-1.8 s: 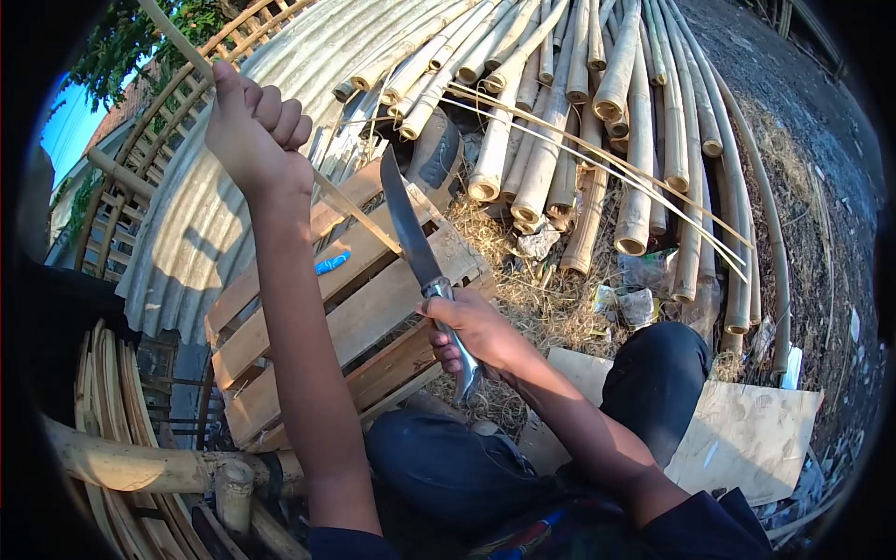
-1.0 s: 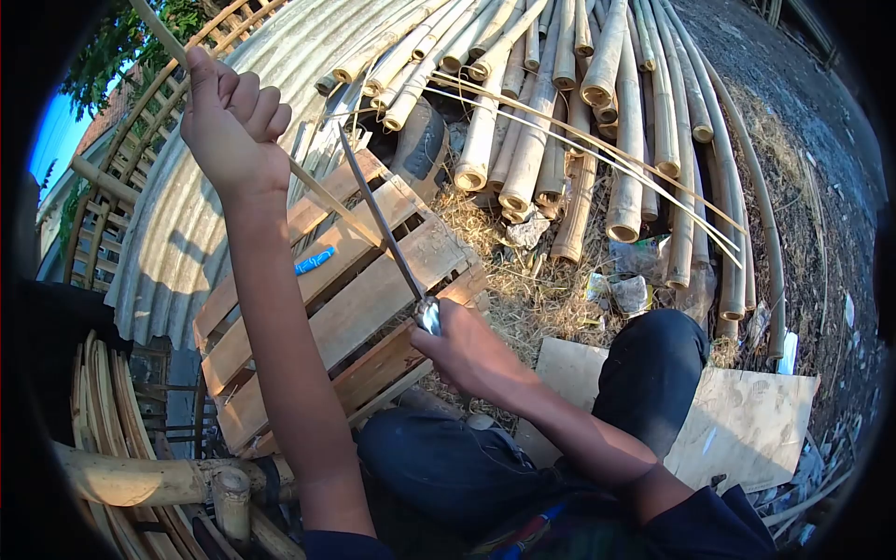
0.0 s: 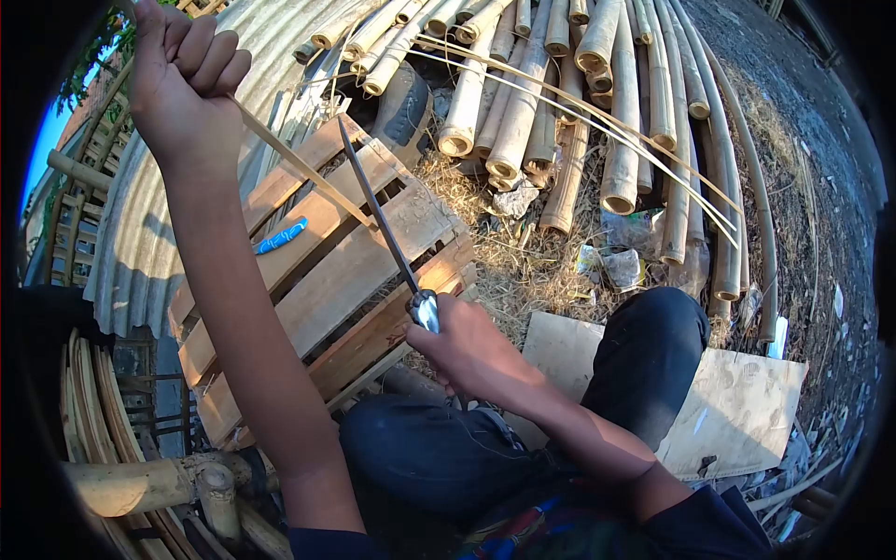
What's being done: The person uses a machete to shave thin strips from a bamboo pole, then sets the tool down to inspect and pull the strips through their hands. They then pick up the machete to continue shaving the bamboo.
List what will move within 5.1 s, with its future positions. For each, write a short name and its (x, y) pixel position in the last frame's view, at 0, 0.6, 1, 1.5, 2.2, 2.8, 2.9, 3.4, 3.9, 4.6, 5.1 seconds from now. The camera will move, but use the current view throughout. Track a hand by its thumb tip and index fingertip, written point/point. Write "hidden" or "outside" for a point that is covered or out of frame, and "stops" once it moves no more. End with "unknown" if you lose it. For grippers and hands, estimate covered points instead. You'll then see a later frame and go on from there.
machete with metal handle: (389, 241) (387, 237) (379, 243) (375, 243) (349, 227) (412, 236) (413, 229) (333, 200) (319, 206) (356, 259) (371, 255)
long thin bamboo strip: (189, 67) (179, 65) (192, 134) (184, 157) (202, 132) (169, 79) (154, 95) (187, 42) (135, 87) (96, 145) (122, 97)
left hand: (147, 4)/(168, 53) (141, 8)/(166, 55) (106, 77)/(123, 121) (103, 93)/(123, 130) (95, 65)/(122, 115) (138, 39)/(165, 22) (119, 68)/(156, 35) (160, 25)/(195, 50) (116, 85)/(159, 102) (89, 152)/(132, 161) (102, 96)/(156, 114)
right hand: (404, 324)/(429, 335) (402, 324)/(418, 335) (397, 330)/(416, 331) (387, 323)/(410, 318) (384, 327)/(409, 338) (436, 319)/(453, 334) (438, 316)/(456, 332) (355, 307)/(378, 315) (331, 306)/(354, 321) (374, 349)/(395, 352) (389, 332)/(413, 336)

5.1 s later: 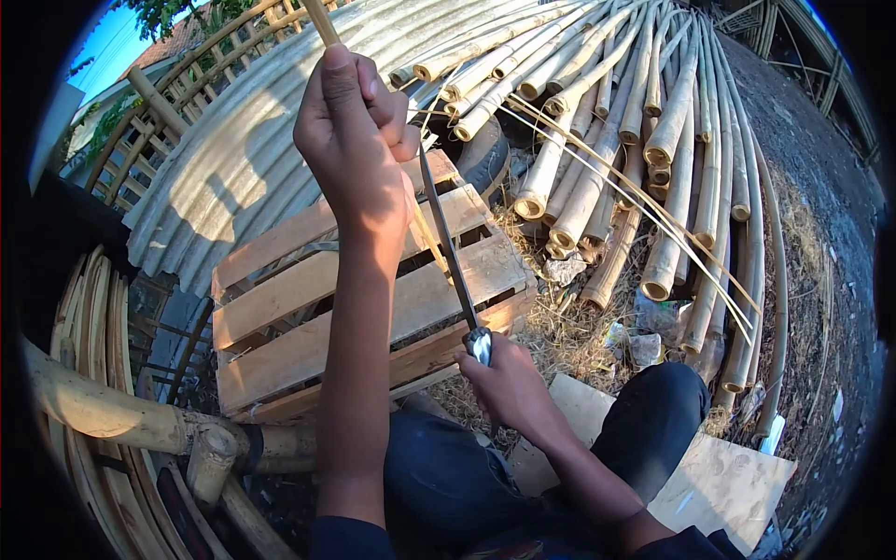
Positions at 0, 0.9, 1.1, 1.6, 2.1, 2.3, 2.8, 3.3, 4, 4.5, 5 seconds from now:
machete with metal handle: (459, 284) (466, 309) (467, 307) (459, 274) (465, 280) stops
long thin bamboo strip: (343, 63) (325, 52) (301, 42) (406, 32) outside outside (564, 15) (545, 102) (676, 195) (691, 170) (642, 188)
left hand: (325, 47)/(367, 98) (310, 47)/(346, 88) (294, 41)/(330, 77) (407, 66)/(440, 108) (556, 130)/(541, 114) (565, 188)/(554, 170) (470, 118)/(452, 60) (268, 96)/(257, 49) (321, 173)/(312, 170) (320, 184)/(314, 190) (288, 204)/(294, 198)
right hand: (461, 352)/(476, 362) (484, 377)/(498, 388) (489, 378)/(503, 386) (496, 323)/(511, 317) (587, 212)/(579, 222) (661, 153)/(659, 175) (711, 198)/(715, 207) (763, 236)/(775, 245) (730, 224)/(749, 227) (745, 216)/(760, 227) (744, 223)/(761, 223)

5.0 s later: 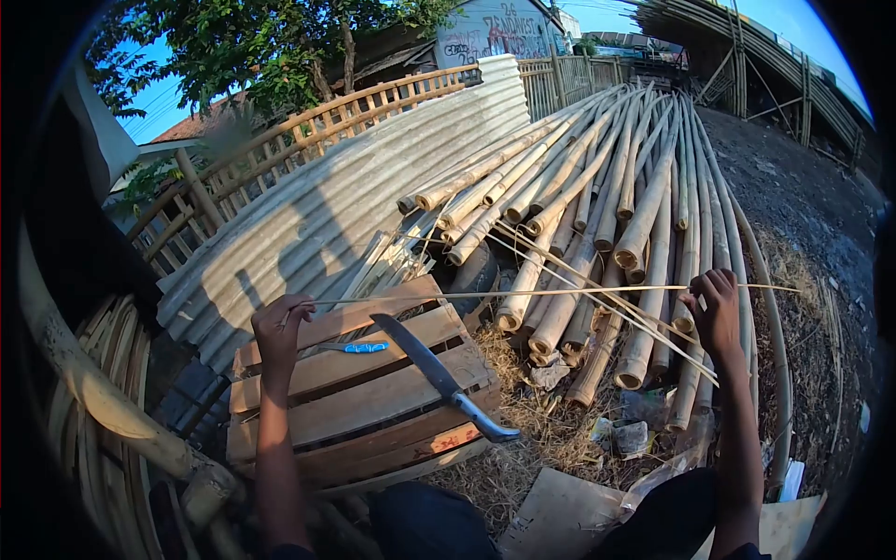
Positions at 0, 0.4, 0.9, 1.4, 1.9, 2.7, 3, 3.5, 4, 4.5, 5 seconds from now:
long thin bamboo strip: (553, 291) (524, 352) (510, 366) (517, 366) (533, 354) (540, 339) (520, 311) (492, 304) (488, 305) (487, 307) (474, 313)
left hand: (306, 306)/(310, 302) (343, 362)/(336, 343) (340, 386)/(326, 367) (322, 386)/(322, 375) (227, 376)/(222, 357) (356, 342)/(361, 328) (313, 320)/(318, 313) (282, 321)/(287, 307) (269, 328)/(273, 311) (269, 330)/(273, 314) (274, 335)/(278, 320)
right hand: (677, 297)/(696, 291) (630, 342)/(657, 336) (625, 345)/(654, 342) (624, 346)/(649, 338) (636, 341)/(658, 330) (602, 338)/(616, 331) (657, 310)/(669, 300) (689, 293)/(701, 284) (690, 289)/(702, 284) (689, 294)/(699, 287) (673, 301)/(689, 294)

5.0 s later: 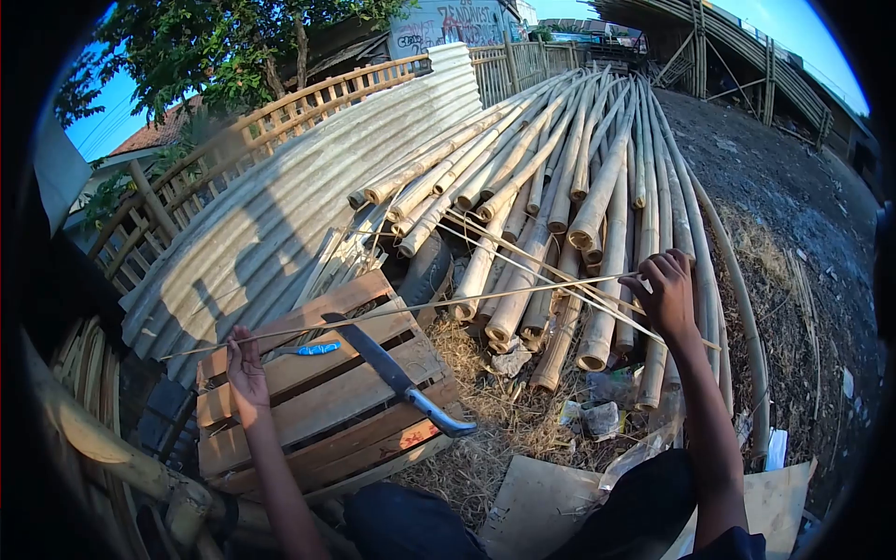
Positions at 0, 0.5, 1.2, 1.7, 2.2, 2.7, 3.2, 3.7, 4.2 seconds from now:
long thin bamboo strip: (417, 307) (399, 327) (424, 349) (493, 318) (428, 296) (425, 292) (433, 211) (437, 174) (431, 138)
left hand: (228, 344)/(231, 329) (238, 345)/(240, 335) (293, 354)/(292, 349) (272, 340)/(263, 309) (198, 324)/(191, 317) (189, 336)/(180, 334) (220, 353)/(204, 347) (228, 350)/(212, 341) (240, 344)/(224, 334)
right hand: (628, 280)/(645, 272) (598, 309)/(607, 300) (538, 358)/(557, 336) (596, 319)/(608, 311) (677, 270)/(683, 261) (682, 265)/(699, 256) (664, 265)/(682, 266) (659, 267)/(682, 264) (645, 276)/(673, 261)

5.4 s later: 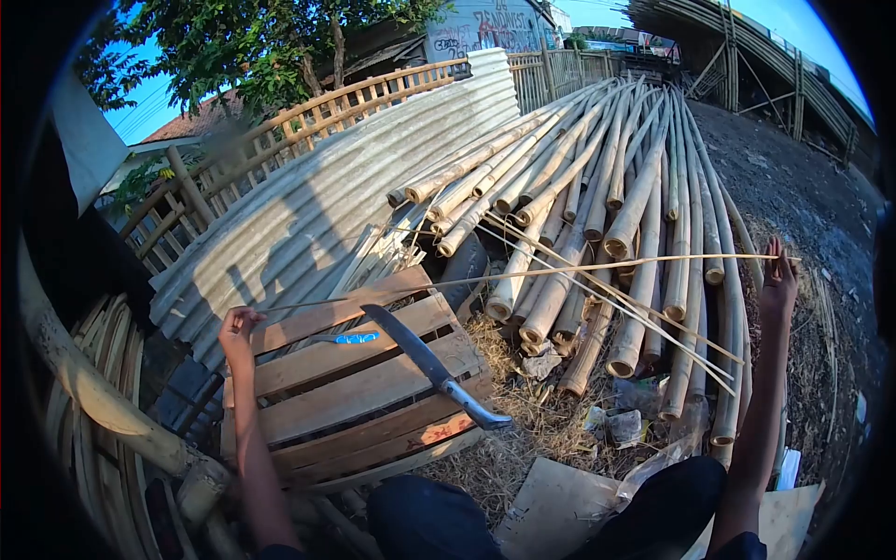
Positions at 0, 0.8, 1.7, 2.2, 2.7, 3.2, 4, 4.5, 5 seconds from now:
machete with metal handle: (433, 368) (433, 368) (426, 361) (441, 362) (560, 412) (534, 245) (538, 254) (536, 282) (598, 264)
long thin bamboo strip: (518, 274) (676, 163) (407, 159) (455, 153) (468, 192) (514, 140) (535, 148) (545, 151) (357, 214)
left hand: (250, 312)/(251, 312) (439, 273)/(429, 261) (391, 89)/(411, 80) (438, 80)/(455, 80) (433, 14)/(448, 8) (504, 3)/outside (519, 3)/outside outside (150, 46)/(161, 28)
right hand: (783, 250)/(780, 238) (772, 59)/(750, 47) (451, 370)/(478, 344) (456, 423)/(470, 431) (573, 514)/(580, 508) (550, 340)/(564, 365) (532, 333)/(547, 362) (532, 352)/(547, 373) (586, 348)/(596, 359)

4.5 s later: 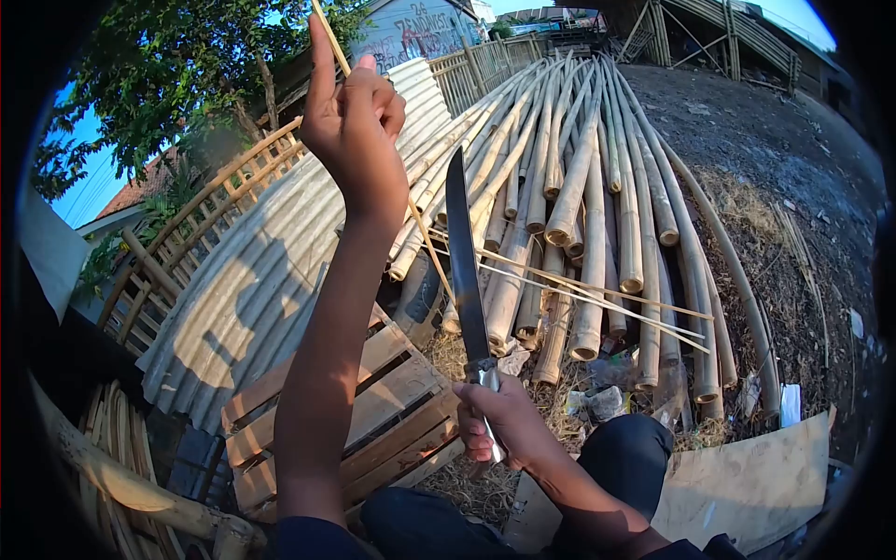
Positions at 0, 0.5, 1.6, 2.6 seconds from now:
machete with metal handle: (469, 301) (523, 271) (344, 365) (411, 462)
long thin bamboo strip: (414, 210) (289, 284) (348, 397) (368, 410)
left hand: (373, 61)/(319, 19) (81, 186)/(84, 162) (342, 545)/(339, 534) (401, 506)/(415, 496)
right hand: (454, 380)/(474, 394) (505, 367)/(519, 373) (343, 426)/(350, 419) (450, 469)/(469, 443)

